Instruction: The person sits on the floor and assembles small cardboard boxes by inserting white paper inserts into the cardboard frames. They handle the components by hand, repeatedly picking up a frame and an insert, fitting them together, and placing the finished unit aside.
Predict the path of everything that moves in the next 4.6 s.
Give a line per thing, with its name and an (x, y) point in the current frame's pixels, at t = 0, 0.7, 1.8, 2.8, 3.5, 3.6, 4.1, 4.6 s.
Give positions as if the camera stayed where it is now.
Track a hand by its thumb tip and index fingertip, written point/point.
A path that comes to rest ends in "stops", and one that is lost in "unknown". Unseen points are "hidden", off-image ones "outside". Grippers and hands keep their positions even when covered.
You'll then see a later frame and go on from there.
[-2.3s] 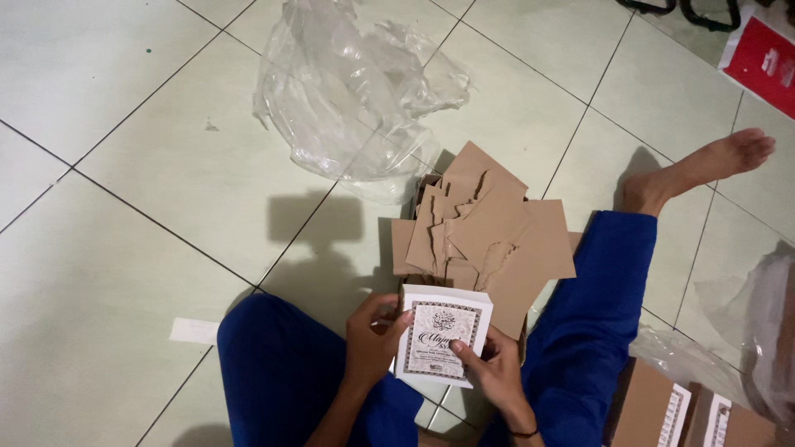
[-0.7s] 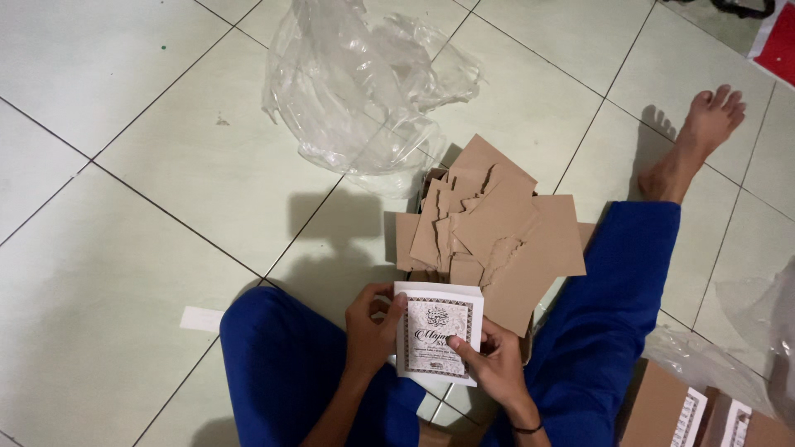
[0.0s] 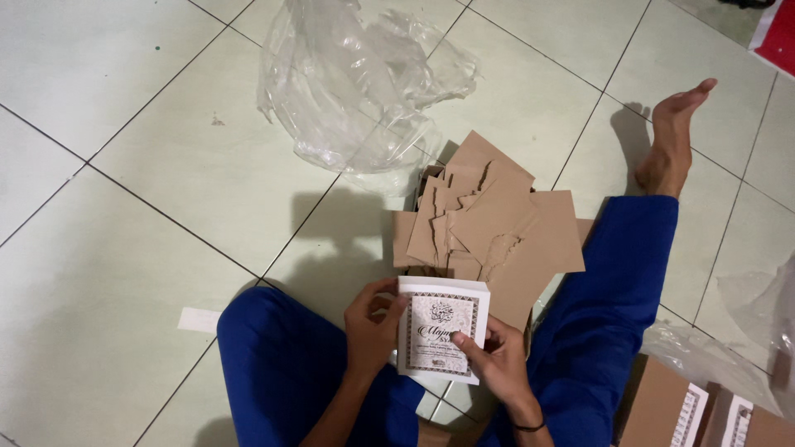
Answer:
left hand: (405, 305)/(399, 290) (431, 321)/(430, 313) (412, 307)/(421, 320) (410, 307)/(415, 320) (413, 309)/(416, 320) (413, 309)/(417, 319) (414, 309)/(415, 322) (415, 310)/(420, 315)

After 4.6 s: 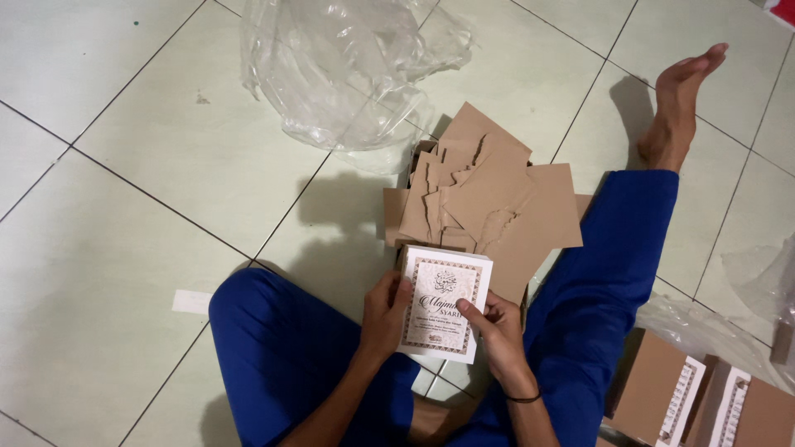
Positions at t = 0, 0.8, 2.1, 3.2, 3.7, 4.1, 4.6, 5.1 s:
white booklet with ornate title page: (443, 304) (444, 304) (443, 303) (444, 303) (444, 302) (443, 302) (460, 312) (438, 369)
left hand: (409, 288)/(414, 293) (408, 287)/(414, 295) (409, 288)/(413, 296) (409, 288)/(413, 296) (410, 288)/(413, 296) (410, 288)/(413, 297) (429, 298)/(428, 294) (404, 280)/(406, 282)
right hand: (461, 311)/(457, 299) (460, 309)/(457, 299) (460, 310)/(457, 297) (461, 309)/(458, 299) (461, 309)/(457, 297) (461, 309)/(457, 298) (476, 320)/(474, 311) (435, 361)/(444, 355)

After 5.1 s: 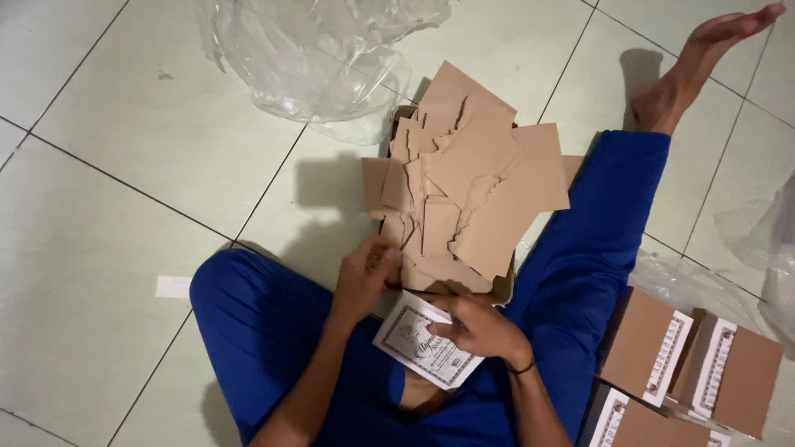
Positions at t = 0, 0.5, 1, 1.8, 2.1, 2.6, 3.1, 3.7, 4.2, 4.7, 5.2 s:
white booklet with ornate title page: (429, 341) (460, 313) (490, 334) (513, 329) (578, 355) (669, 439) outside outside outside hidden hidden
white booklet with Arabic text page: (636, 422) (636, 422) (636, 422) (636, 422) (636, 422) (636, 422) (636, 422) outside outside outside (441, 239)
brown paper cover sheet: (651, 427) (651, 427) (651, 427) (651, 427) (651, 427) (651, 427) (651, 427) outside outside outside (445, 236)
left hand: (392, 255)/(395, 257) (409, 267)/(401, 254) (465, 316)/(460, 302) (509, 314)/(465, 275) (572, 343)/(539, 297) (688, 418)/(680, 374) outside/(659, 415) outside/(648, 407) outside/(639, 429) outside/(598, 391) (414, 248)/(403, 228)
right hand: (426, 334)/(435, 328) (470, 307)/(474, 315) (513, 340)/(503, 324) (521, 333)/(522, 320) (577, 362)/(577, 351) outside unknown

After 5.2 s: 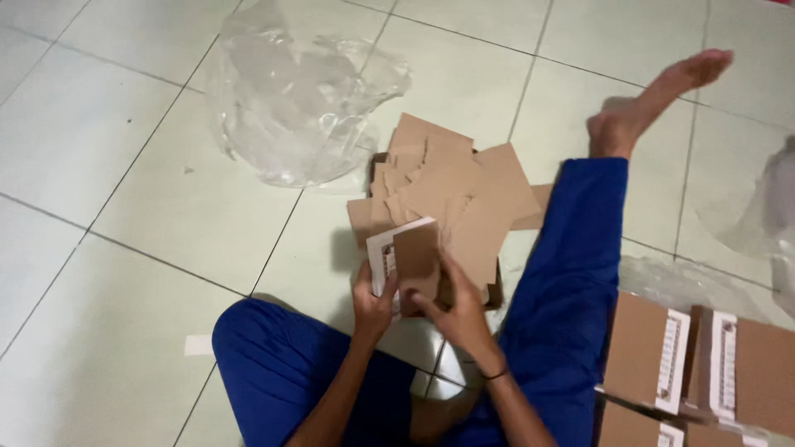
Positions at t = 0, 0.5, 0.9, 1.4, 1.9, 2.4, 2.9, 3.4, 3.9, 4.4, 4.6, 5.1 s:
white booklet with Arabic text page: (404, 266) (418, 279) (409, 278) (420, 281) (420, 283) (420, 288) (413, 292) (399, 284) stops
brown paper cover sheet: (419, 264) (453, 276) (462, 279) (467, 286) (469, 290) (473, 295) (474, 294) (463, 277) (464, 286) stops
left hand: (397, 281)/(388, 264) (410, 286)/(401, 293) (415, 279)/(389, 256) (416, 290)/(401, 274) (412, 288)/(402, 273) (410, 287)/(402, 270) (403, 289)/(397, 283) (391, 282)/(384, 272) (397, 283)/(391, 269) (395, 281)/(389, 270) stops
right hand: (418, 300)/(447, 255) (436, 305)/(454, 266) (468, 277)/(465, 300) (472, 278)/(486, 306) (484, 279)/(481, 296) (486, 279)/(495, 304) (487, 281)/(482, 286) (450, 299)/(457, 303) (467, 285)/(479, 309) (471, 285)/(461, 286) (472, 286)/(462, 286) (473, 285)/(465, 278)

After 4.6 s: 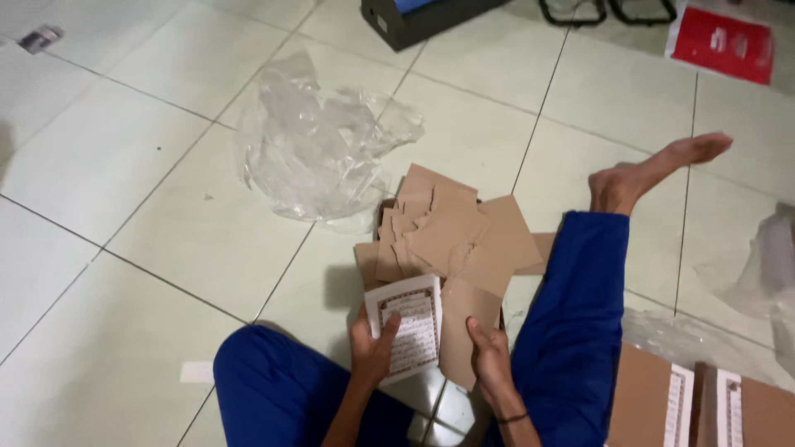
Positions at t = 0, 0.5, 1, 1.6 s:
right hand: (473, 329)/(464, 330) (475, 329)/(467, 321) (473, 328)/(464, 322) (477, 325)/(470, 314)

